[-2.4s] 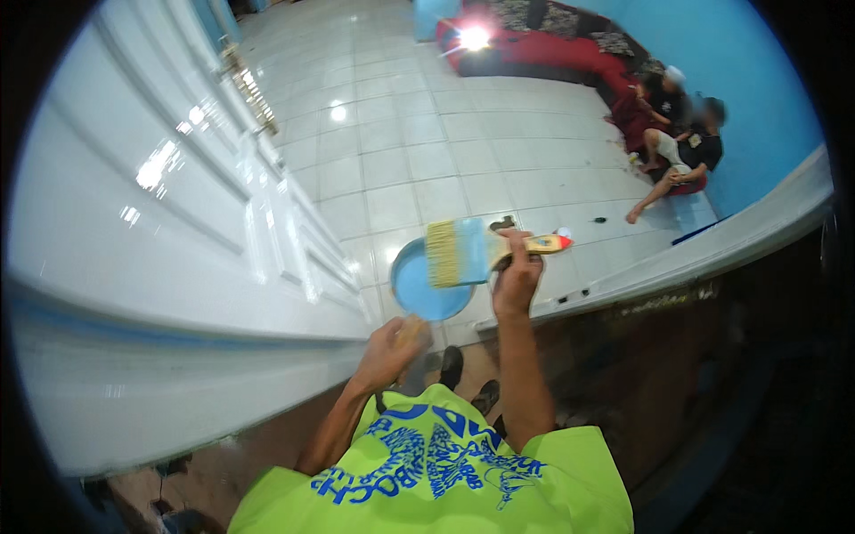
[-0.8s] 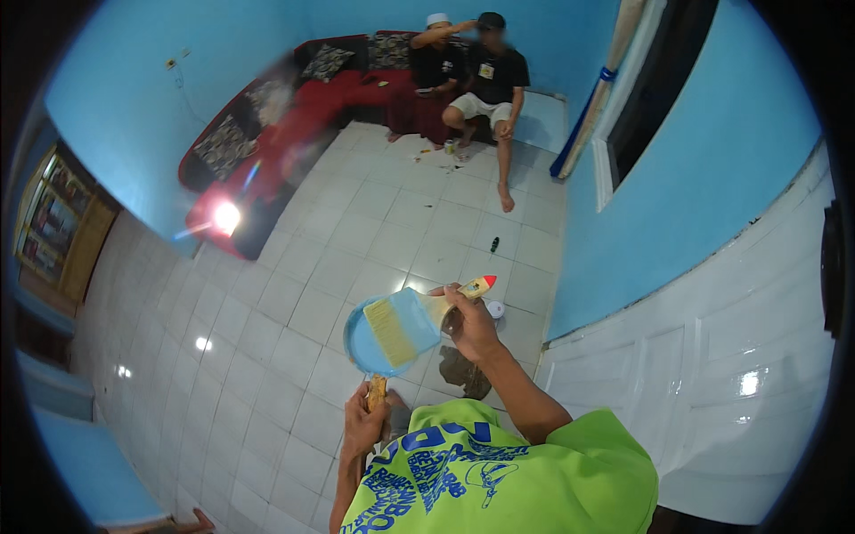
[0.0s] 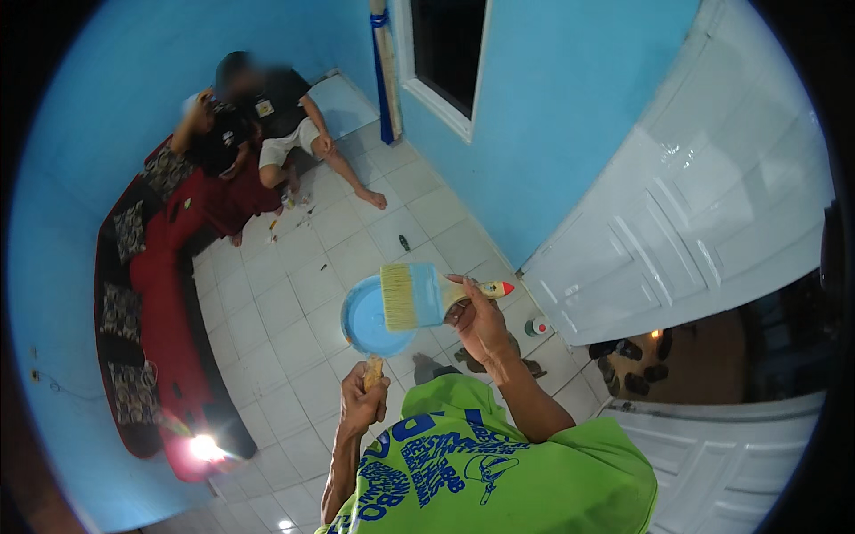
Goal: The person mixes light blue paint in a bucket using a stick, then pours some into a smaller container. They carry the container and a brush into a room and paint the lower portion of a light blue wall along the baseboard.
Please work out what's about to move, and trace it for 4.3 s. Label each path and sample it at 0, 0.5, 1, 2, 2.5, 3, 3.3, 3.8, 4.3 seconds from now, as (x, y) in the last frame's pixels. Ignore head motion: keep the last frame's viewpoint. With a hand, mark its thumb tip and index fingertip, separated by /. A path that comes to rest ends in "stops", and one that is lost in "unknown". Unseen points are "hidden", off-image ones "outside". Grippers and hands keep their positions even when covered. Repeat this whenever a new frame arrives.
wide paintbrush with red-tipped handle: (437, 294) (406, 261) (450, 188) (484, 209) (496, 236) (493, 253) (490, 255) (496, 261) (492, 264)
blue paint dipper with orange handle: (377, 319) (366, 253) (379, 194) (447, 173) (474, 208) (474, 234) (475, 240) (476, 245) (477, 250)
left hand: (386, 378)/(381, 380) (357, 315)/(357, 311) (356, 244)/(354, 243) (414, 204)/(412, 201) (446, 224)/(447, 222) (453, 248)/(452, 247) (456, 253)/(456, 253) (459, 257)/(458, 256) (458, 263)/(458, 261)
right hand: (469, 280)/(449, 277) (438, 258)/(425, 249) (478, 187)/(469, 183) (498, 213)/(493, 210) (507, 240)/(505, 238) (500, 257)/(500, 255) (497, 257)/(497, 256) (500, 264)/(502, 263) (496, 266)/(498, 266)

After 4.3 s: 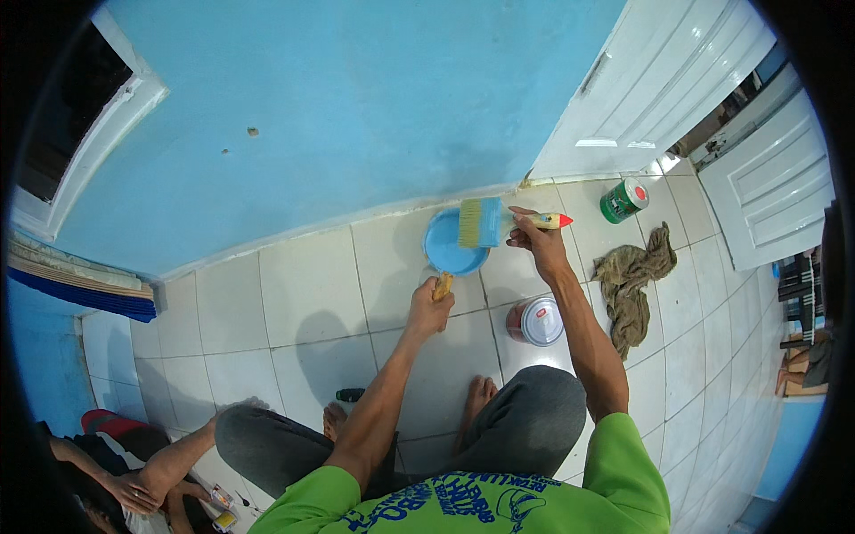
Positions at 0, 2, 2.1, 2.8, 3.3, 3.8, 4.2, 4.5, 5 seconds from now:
wide paintbrush with red-tipped handle: (505, 222) (534, 229) (535, 228) (526, 227) (528, 208) (528, 219) (519, 216) (514, 217) (511, 215)
red paint can with white lid: (534, 322) (603, 332) (604, 332) (615, 336) stops
green and black screwdriver: (350, 395) (350, 395) (350, 395) (350, 395) (350, 395) (385, 393) (538, 370) stops
left hand: (452, 296)/(447, 295) (578, 353)/(581, 322) (581, 352)/(584, 321) (394, 396)/(413, 385) (342, 391)/(358, 372) (363, 390)/(370, 381) (515, 377)/(516, 363) (543, 379)/(544, 371) (451, 387)/(454, 372)
right hand: (519, 216)/(512, 210) (553, 220)/(542, 215) (554, 220)/(542, 214) (548, 222)/(533, 215) (548, 201)/(540, 202) (550, 210)/(539, 205) (544, 209)/(527, 203) (537, 211)/(522, 208) (535, 206)/(520, 200)

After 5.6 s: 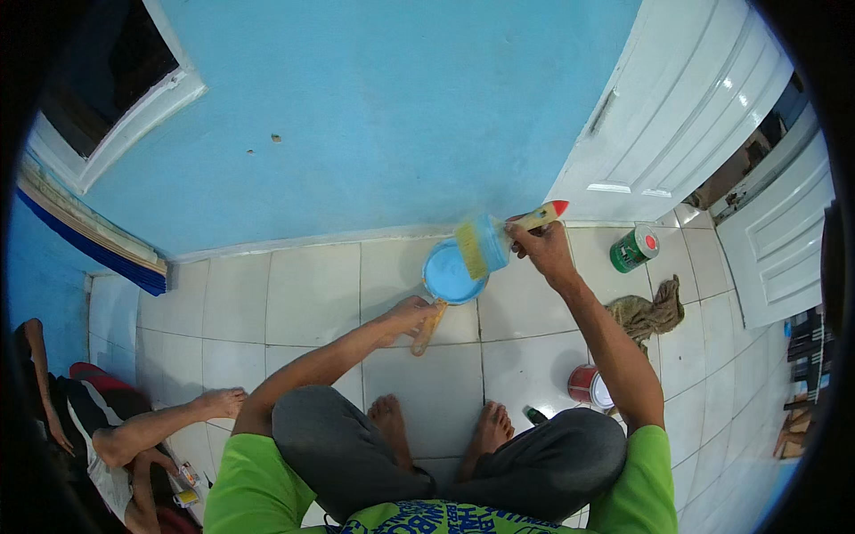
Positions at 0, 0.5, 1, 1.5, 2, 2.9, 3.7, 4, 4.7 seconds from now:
wide paintbrush with red-tipped handle: (504, 235) (482, 252) (484, 251) (478, 251) (496, 246) (529, 254) (531, 122) outside outside
blue paint dipper with orange handle: (454, 274) (452, 273) (454, 274) (454, 272) (459, 271) (482, 274) (477, 267) stops
left hand: (438, 306)/(430, 309) (439, 299)/(433, 305) (441, 298)/(435, 305) (443, 298)/(436, 307) (445, 298)/(438, 308) (460, 302)/(454, 313) (459, 293)/(453, 305) stops
right hand: (510, 228)/(510, 226) (483, 255)/(488, 245) (483, 249)/(492, 244) (472, 251)/(486, 251) (498, 244)/(501, 239) (544, 265)/(537, 254) (552, 138)/(538, 113) (600, 1)/outside outside

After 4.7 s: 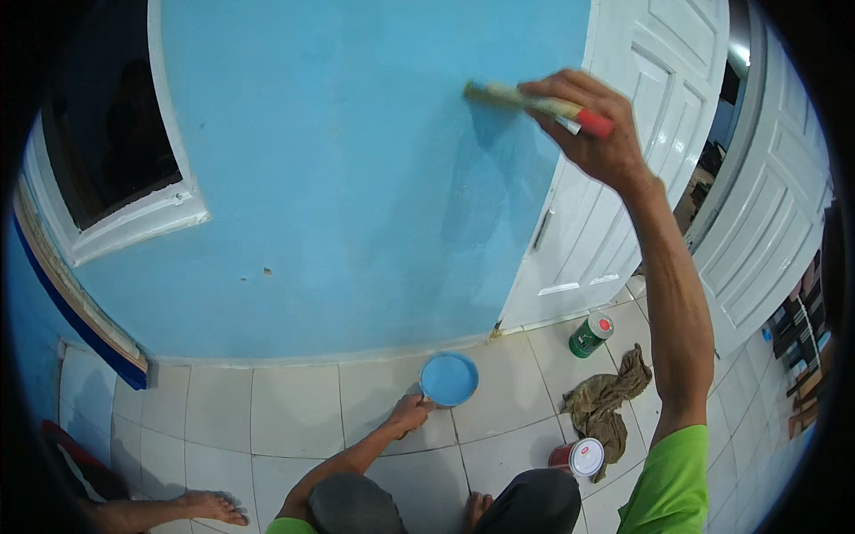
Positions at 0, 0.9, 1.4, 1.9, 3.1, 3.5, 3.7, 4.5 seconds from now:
wide paintbrush with red-tipped handle: (524, 101) (588, 105) (518, 278) (615, 90) (559, 243) (609, 122) (583, 152) (504, 162)
right hand: (537, 122)/(527, 99) (592, 122)/(592, 102) (531, 286)/(522, 269) (611, 104)/(618, 89) (564, 244)/(571, 234) (610, 130)/(614, 123) (583, 164)/(590, 156) (512, 189)/(504, 170)

